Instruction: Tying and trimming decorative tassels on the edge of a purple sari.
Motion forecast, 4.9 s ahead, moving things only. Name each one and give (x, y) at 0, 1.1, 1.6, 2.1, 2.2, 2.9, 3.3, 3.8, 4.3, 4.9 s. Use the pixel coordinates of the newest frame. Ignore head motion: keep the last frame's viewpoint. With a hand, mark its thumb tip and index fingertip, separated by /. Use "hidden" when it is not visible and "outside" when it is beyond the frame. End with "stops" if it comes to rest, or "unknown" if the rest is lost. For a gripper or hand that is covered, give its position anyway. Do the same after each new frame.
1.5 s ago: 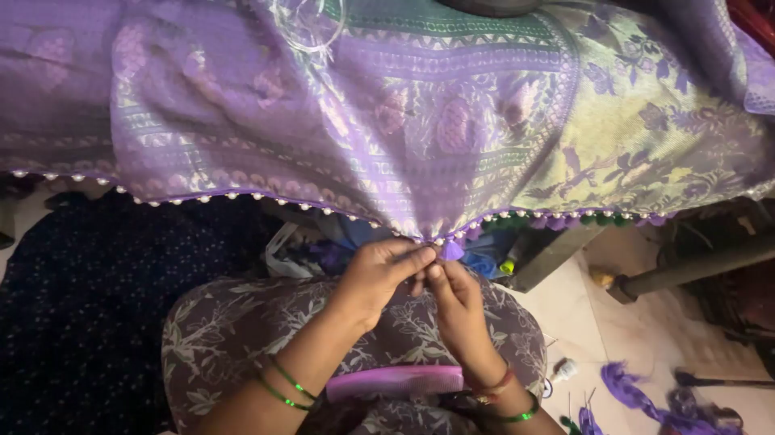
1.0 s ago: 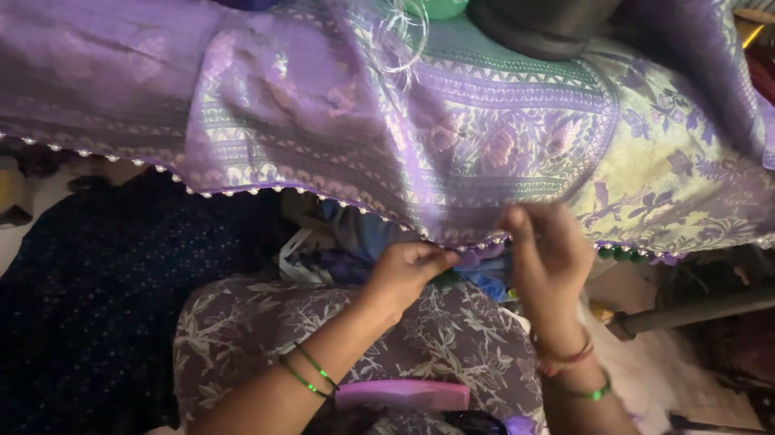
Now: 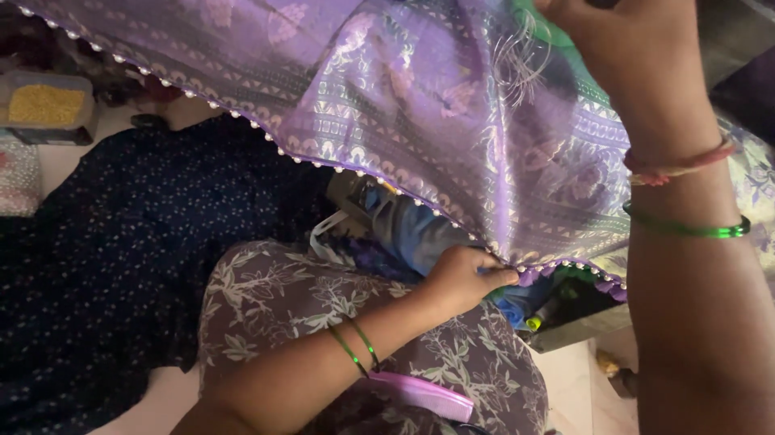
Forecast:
purple sari with beaded edge: (490, 139) (508, 158) (504, 154) (506, 153) (502, 152) (503, 150) stops
green tassel: (495, 294) (507, 283) (507, 286) (502, 283) (501, 283) (496, 279) (496, 277) (493, 279) (491, 288) (462, 267)
short white thread: hidden (509, 307) (544, 313) (454, 270) (450, 273) (473, 270) (522, 322) (531, 311) hidden hidden
left hand: (516, 279)/(509, 273) (500, 264)/(508, 266) (499, 263)/(508, 267) (495, 275)/(502, 280) (491, 272)/(501, 275) (490, 255)/(497, 258) (491, 252)/(498, 255) (501, 260)/(503, 267) (512, 281)/(503, 280) (485, 268)/(486, 262)
right hand: outside/(573, 16) (525, 325)/(524, 319) (674, 363)/(642, 356) (501, 315)/(500, 266) (496, 323)/(495, 272) (511, 344)/(523, 293) (542, 384)/(550, 361) (570, 351)/(580, 324) (547, 274)/(545, 261) (491, 249)/(478, 233)

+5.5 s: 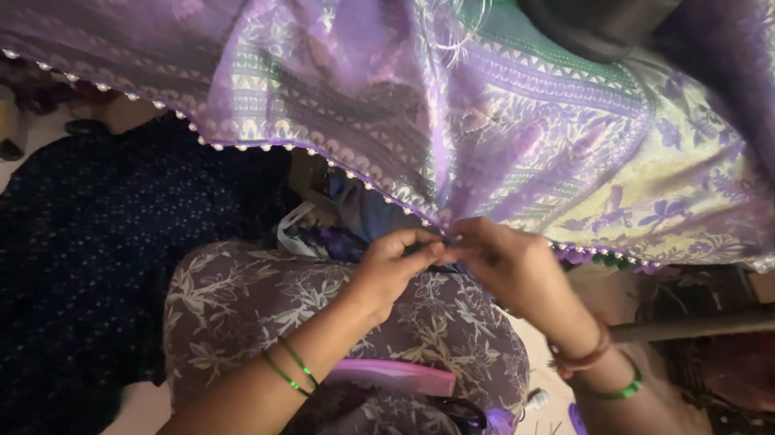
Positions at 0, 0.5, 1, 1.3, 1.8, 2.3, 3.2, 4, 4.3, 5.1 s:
green tassel: (418, 248) (412, 248) (412, 249) (411, 250) (410, 251) (426, 245) (451, 255) (441, 253) stops
short white thread: hidden (449, 245) hidden hidden hidden hidden (449, 248) (433, 234) (437, 235) (435, 244)
left hand: (439, 250)/(444, 248) (439, 248)/(437, 239) (432, 244)/(433, 234) (435, 251)/(443, 247) (437, 252)/(438, 241) (434, 244)/(435, 232) (445, 247)/(436, 245) (418, 215)/(416, 231) (425, 222)/(439, 235) (423, 231)/(424, 232)
right hand: (454, 249)/(454, 229) (481, 272)/(463, 260) (441, 223)/(423, 212) (453, 261)/(450, 244) (490, 272)/(464, 254) (449, 224)/(428, 206) (462, 249)/(458, 249) (455, 247)/(456, 246) stops

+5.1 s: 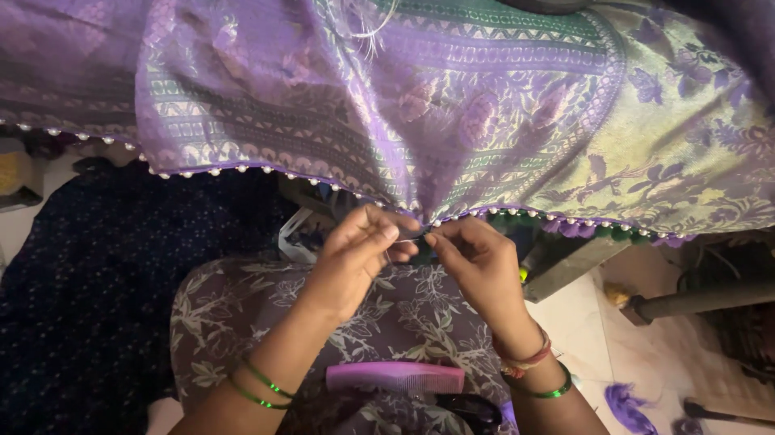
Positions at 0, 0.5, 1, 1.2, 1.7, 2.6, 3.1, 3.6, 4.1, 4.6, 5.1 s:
purple sari with beaded edge: (406, 121) (409, 123) (418, 119) (419, 118) (429, 119) (426, 125) stops
green tassel: (423, 248) (421, 244) (434, 242) (430, 233) (431, 233) (434, 246) (437, 254) (447, 243) (440, 244) (440, 241) (434, 242)
short white thread: (409, 239) (422, 231) (430, 238) (431, 233) (435, 232) (436, 242) (437, 248) (442, 246) (438, 235) stops
left hand: (390, 228)/(393, 228) (413, 233)/(410, 225) (429, 248)/(426, 246) (424, 246)/(420, 245) (429, 251)/(427, 244) (417, 255)/(421, 249) (429, 253)/(431, 250) (442, 266)/(440, 257) (415, 282)/(406, 274) (420, 234)/(434, 219) (422, 233)/(431, 218)
right hand: (432, 240)/(437, 237) (433, 240)/(440, 238) (440, 236)/(444, 230) (448, 235)/(454, 229) (471, 257)/(461, 239) (445, 266)/(430, 238) (447, 263)/(450, 243) (469, 237)/(476, 234) (453, 250)/(456, 242) (455, 250)/(457, 240) (448, 252)/(451, 242)

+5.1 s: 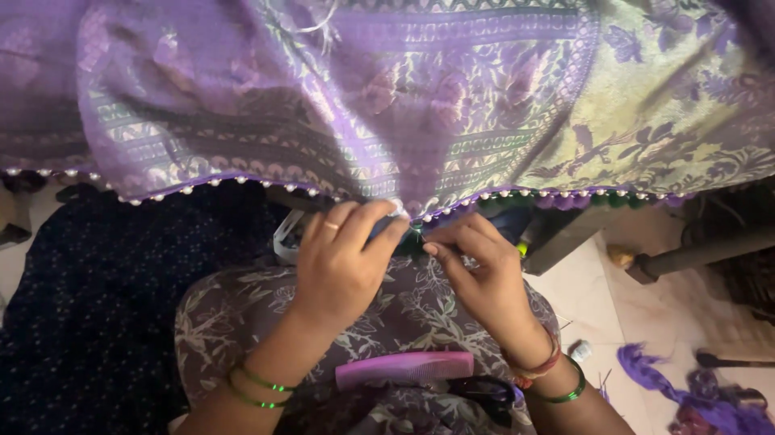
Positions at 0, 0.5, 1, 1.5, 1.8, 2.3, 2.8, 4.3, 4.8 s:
purple sari with beaded edge: (387, 118) (383, 115) (383, 116) (391, 119) (388, 118) (390, 114) (368, 107) (380, 114) (376, 115)
green tassel: (413, 239) (413, 241) (395, 244) (393, 250) (394, 249) (420, 243) (411, 239) hidden hidden
short white thread: (417, 230) (415, 230) (415, 238) (423, 245) (421, 244) hidden hidden hidden hidden
left hand: (396, 233)/(404, 217) (404, 234)/(404, 229) (412, 245)/(406, 237) (414, 251)/(411, 239) (414, 252)/(413, 242) (415, 251)/(415, 254) (408, 243)/(410, 231) (425, 238)/(430, 234) (422, 237)/(424, 233)
right hand: (429, 248)/(430, 237) (430, 247)/(431, 241) (440, 253)/(442, 249) (457, 241)/(460, 232) (429, 252)/(438, 236) (430, 256)/(436, 250) (428, 226)/(408, 228) (433, 245)/(414, 250) (504, 165)/(503, 159)

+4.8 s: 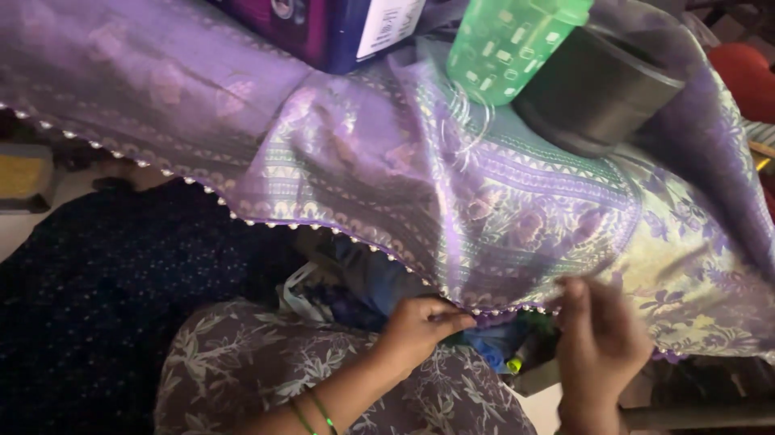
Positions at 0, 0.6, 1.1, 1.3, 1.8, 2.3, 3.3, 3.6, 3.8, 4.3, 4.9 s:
green tassel: hidden (459, 343) (458, 342) (457, 342) (452, 332) (450, 326) (451, 336) (447, 333) (442, 329) (437, 327) (443, 331)
short white thread: hidden (484, 118) (487, 128) (496, 286) (445, 349) (481, 357) (487, 377) (445, 360) (482, 357) (470, 349) (423, 321)
left hand: (469, 323)/(468, 320) (473, 328)/(468, 322) (471, 327)/(466, 320) (472, 328)/(466, 323) (448, 315)/(455, 317) (442, 303)/(450, 304) (452, 314)/(460, 321) (448, 311)/(455, 316) (443, 307)/(450, 312) (440, 305)/(448, 308) (451, 316)/(459, 325)
right hand: (575, 284)/(573, 279) (493, 111)/(501, 111) (516, 122)/(516, 123) (529, 275)/(531, 272) (454, 355)/(460, 352) (528, 381)/(524, 383) (503, 373)/(504, 364) (453, 389)/(454, 384) (555, 396)/(540, 396) (537, 397)/(525, 383) (436, 368)/(433, 325)

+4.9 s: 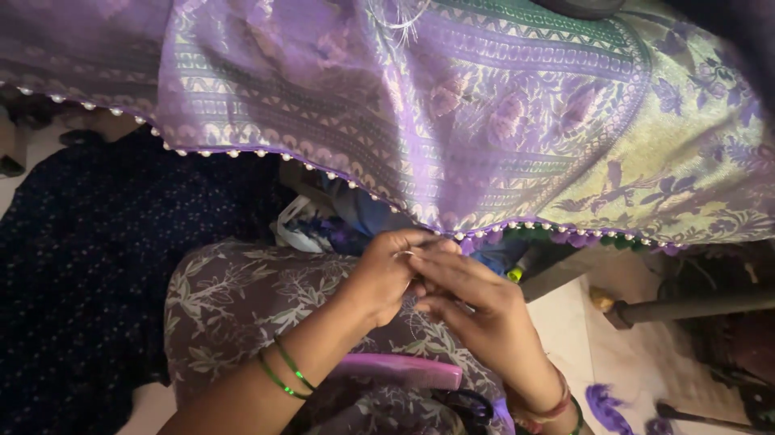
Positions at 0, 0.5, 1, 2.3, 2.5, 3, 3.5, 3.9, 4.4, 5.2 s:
green tassel: (434, 261) (439, 265) hidden (403, 238) (406, 241) (396, 242) (404, 242) (410, 242) (430, 258) (441, 245)
short white thread: (409, 254) (423, 280) (434, 280) hidden hidden (435, 254) (438, 243) stops
left hand: (441, 245)/(452, 253) (438, 240)/(449, 245) (442, 243)/(445, 246) (423, 237)/(415, 226) (430, 242)/(436, 237) (428, 242)/(428, 235) (409, 242)/(412, 234) (435, 246)/(437, 239) (446, 266)/(428, 257) (435, 246)/(428, 243)
right hand: (425, 303)/(417, 259) (455, 332)/(454, 288) (474, 305)/(470, 272) (426, 216)/(422, 202) (436, 248)/(438, 228) (469, 291)/(449, 277) (421, 209)/(405, 197) (457, 237)/(456, 225) (456, 247)/(449, 248) (449, 247)/(449, 245)

